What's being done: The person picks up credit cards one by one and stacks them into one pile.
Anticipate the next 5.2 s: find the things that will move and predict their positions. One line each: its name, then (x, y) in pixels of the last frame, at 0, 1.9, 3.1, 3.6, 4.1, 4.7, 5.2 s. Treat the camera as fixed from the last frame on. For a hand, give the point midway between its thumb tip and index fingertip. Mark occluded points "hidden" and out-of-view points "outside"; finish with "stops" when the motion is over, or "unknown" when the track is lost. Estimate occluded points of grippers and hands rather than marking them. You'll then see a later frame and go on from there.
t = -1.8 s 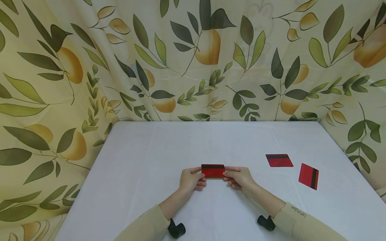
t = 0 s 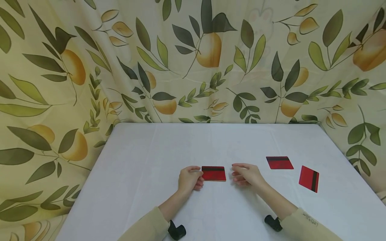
left hand: (209, 170) (273, 158) (276, 160) (273, 160) (274, 161) (271, 161) (267, 159)
right hand: (240, 166) (310, 158) (303, 159) (302, 159) (301, 162) (297, 163) (295, 162)

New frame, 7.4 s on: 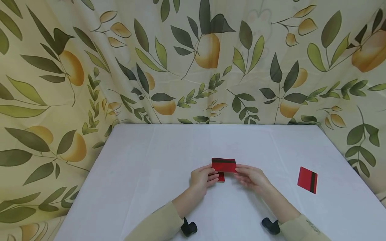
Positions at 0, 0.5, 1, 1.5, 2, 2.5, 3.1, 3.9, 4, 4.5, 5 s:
red card with black stripe: (224, 165) (217, 169) (213, 172) stops
left hand: (220, 166) (213, 171) (210, 174) (210, 175) (209, 175) (209, 176) (209, 176) (208, 174) (208, 174) (229, 174) (254, 177)
right hand: (243, 165) (236, 169) (232, 172) (230, 174) (229, 175) (229, 175) (229, 176) (233, 175) (235, 174) (258, 173) (286, 175)

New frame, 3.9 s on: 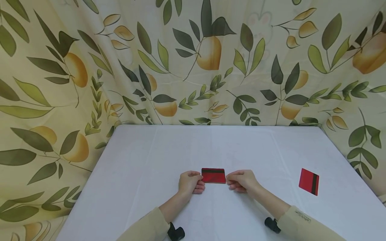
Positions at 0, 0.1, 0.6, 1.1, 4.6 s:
red card with black stripe: (309, 182) (309, 182) (309, 182) (309, 182) (300, 180)
left hand: (209, 175) (209, 175) (230, 175) (255, 178) (296, 171)
right hand: (234, 176) (237, 175) (259, 174) (288, 176) unknown

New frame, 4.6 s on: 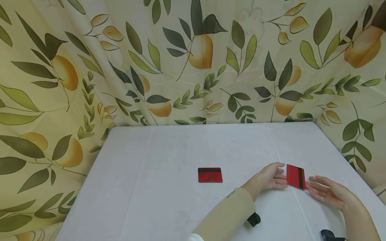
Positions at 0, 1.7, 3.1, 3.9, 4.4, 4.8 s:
red card with black stripe: (296, 177) (286, 177) (254, 169) (243, 177) (240, 183) (239, 182)
left hand: (291, 168) (285, 174) (255, 168) (237, 167) (235, 175) (234, 174)

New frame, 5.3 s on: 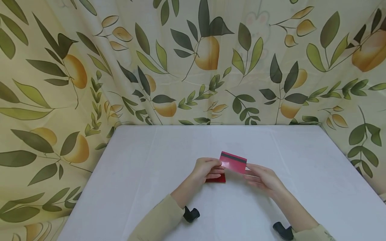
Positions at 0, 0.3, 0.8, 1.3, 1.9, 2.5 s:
red card with black stripe: (233, 163) (227, 161) (218, 165) (213, 171) (212, 174) (213, 175)
left hand: (229, 162) (223, 162) (214, 166) (210, 169) (209, 173) (209, 173)
right hand: (255, 164) (247, 163) (236, 165) (232, 170) (230, 173) (231, 173)

